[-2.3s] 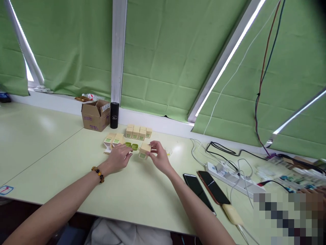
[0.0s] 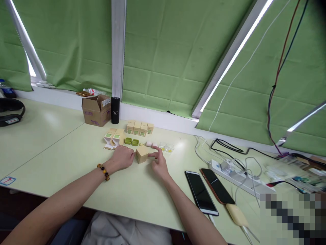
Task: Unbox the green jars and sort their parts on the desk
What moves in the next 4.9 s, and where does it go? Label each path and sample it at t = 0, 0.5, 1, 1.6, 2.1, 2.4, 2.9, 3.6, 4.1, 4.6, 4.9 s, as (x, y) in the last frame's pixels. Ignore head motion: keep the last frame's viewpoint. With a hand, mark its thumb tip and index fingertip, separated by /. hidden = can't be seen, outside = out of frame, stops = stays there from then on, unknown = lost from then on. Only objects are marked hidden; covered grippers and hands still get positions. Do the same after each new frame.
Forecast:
small yellow product box: (142, 154) (140, 155) (140, 154) (143, 155) (145, 159) (145, 160) (146, 160) (144, 154) stops
left hand: (135, 153)/(129, 159) (135, 155)/(128, 160) (142, 164)/(135, 153) (141, 160)/(142, 153) (140, 160)/(146, 158) (141, 161)/(146, 159) (142, 160)/(147, 158) (138, 159)/(143, 149) (139, 159)/(144, 151) (139, 159)/(144, 145) (140, 159)/(145, 145)
right hand: (154, 164)/(153, 148) (153, 164)/(151, 149) (153, 159)/(152, 149) (149, 160)/(150, 149) (148, 162)/(150, 148) (148, 164)/(149, 148) (149, 164)/(150, 147) (155, 155)/(160, 145) (162, 152)/(161, 145) (156, 158)/(150, 148) (155, 156)/(151, 151)

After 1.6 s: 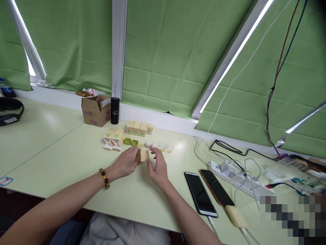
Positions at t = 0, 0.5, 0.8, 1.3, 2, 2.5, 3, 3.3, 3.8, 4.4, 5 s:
small yellow product box: (143, 155) (145, 160) (145, 160) (145, 160) (144, 155) (145, 154) (144, 153) (144, 154) (144, 156) (144, 158) (134, 144)
green jar with white inner pot: hidden hidden hidden hidden hidden hidden hidden (145, 155) (147, 156) (151, 156) (156, 155)
left hand: (140, 161)/(142, 153) (139, 161)/(146, 158) (140, 161)/(145, 160) (141, 161)/(146, 159) (137, 159)/(142, 150) (138, 160)/(143, 151) (138, 159)/(143, 145) (140, 160)/(144, 145) (140, 161)/(146, 148) (138, 160)/(149, 153) (133, 149)/(137, 138)
right hand: (149, 161)/(149, 149) (147, 163)/(149, 148) (147, 165)/(149, 148) (148, 165)/(150, 147) (154, 155)/(159, 146) (161, 153)/(161, 146) (155, 158)/(149, 149) (154, 157)/(150, 151) (151, 157)/(149, 155) (149, 157)/(147, 159) (160, 150)/(160, 153)

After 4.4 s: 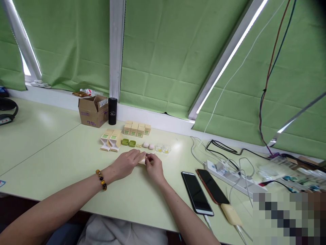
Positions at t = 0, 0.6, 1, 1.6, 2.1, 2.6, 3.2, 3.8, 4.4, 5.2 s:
small yellow product box: (141, 159) (132, 145) (133, 142) (139, 146) (146, 151) stops
green jar with white inner pot: (149, 156) (153, 156) (149, 160) (148, 163) stops
clear jar shell with yellow label: hidden (151, 158) (147, 161) (147, 162) hidden hidden hidden hidden hidden hidden
left hand: (136, 160)/(146, 154) (131, 150)/(134, 139) (132, 144)/(134, 138) (132, 144)/(138, 143) (137, 150)/(141, 144) (141, 158)/(142, 144) (141, 157)/(143, 146) (140, 163)/(143, 147) (139, 157)/(144, 147) (143, 160)/(144, 149)
right hand: (146, 158)/(145, 160) (157, 150)/(158, 153) (152, 156)/(151, 157) (151, 154)/(149, 151) (149, 155)/(146, 151) (149, 153)/(148, 150) (147, 154)/(148, 151) (148, 154)/(147, 151) (150, 152)/(151, 150) (151, 152)/(151, 150)

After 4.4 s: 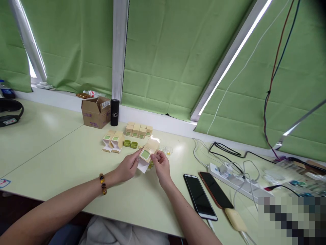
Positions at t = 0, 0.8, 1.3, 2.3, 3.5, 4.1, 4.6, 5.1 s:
small yellow product box: (147, 153) (149, 153) (150, 157) (148, 165) (146, 152) (127, 149) (109, 155) (108, 157)
left hand: (141, 158)/(146, 149) (145, 162)/(146, 151) (142, 155)/(138, 160) (136, 158)/(139, 158) (141, 154)/(137, 146) (125, 148)/(115, 153) (109, 154)/(99, 161) (107, 155)/(97, 161)
right hand: (151, 154)/(153, 152) (153, 153)/(152, 151) (152, 154)/(153, 152) (154, 159)/(155, 153) (150, 156)/(152, 164) (151, 157)/(148, 162) stops

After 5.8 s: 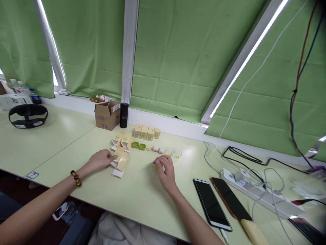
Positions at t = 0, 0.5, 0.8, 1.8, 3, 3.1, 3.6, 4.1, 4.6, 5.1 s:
green jar with white inner pot: (156, 167) (156, 167) (156, 167) (158, 164) (154, 155) (153, 154) (154, 154) (151, 153) (151, 152) (152, 159)
clear jar shell with yellow label: hidden hidden hidden (157, 166) (154, 157) (153, 156) (155, 156) (152, 155) (151, 155) (149, 159)
left hand: (118, 157)/(110, 164) (126, 149)/(127, 141) (130, 152)/(131, 143) (148, 162)/(152, 155) (153, 160)/(151, 151) (153, 159)/(150, 151) (154, 158)/(155, 153) (149, 154)/(155, 153) (152, 158)/(151, 149) (151, 164)/(154, 155)
right hand: (157, 160)/(154, 165) (157, 160)/(154, 165) (158, 160)/(154, 165) (161, 167)/(160, 156) (157, 160)/(158, 153) (157, 161)/(158, 152) (158, 159)/(159, 150) (159, 161)/(164, 152) (163, 160)/(164, 153) (158, 159)/(158, 160)

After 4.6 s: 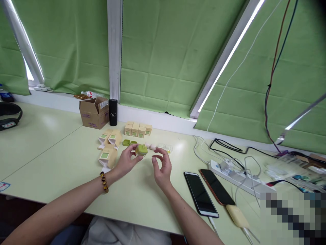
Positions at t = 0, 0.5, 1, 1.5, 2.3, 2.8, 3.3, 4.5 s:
green jar with white inner pot: (142, 150) (144, 157) (143, 160) (142, 157) (135, 149) (134, 149) (135, 149) (139, 152)
clear jar shell with yellow label: (142, 153) (140, 157) (141, 162) (142, 161) (147, 158) (153, 151) (171, 155) (169, 156)
left hand: (143, 156)/(141, 146) (142, 162)/(145, 152) (145, 165)/(146, 157) (145, 159)/(143, 153) (135, 145)/(134, 148) (135, 147)/(134, 148) (135, 148)/(134, 149) (141, 153)/(141, 152)
right hand: (154, 157)/(155, 150) (149, 157)/(149, 157) (146, 158)/(146, 156) (141, 163)/(146, 150) (145, 162)/(150, 149) (157, 152)/(157, 151) (175, 155)/(171, 155) (140, 162)/(143, 149)

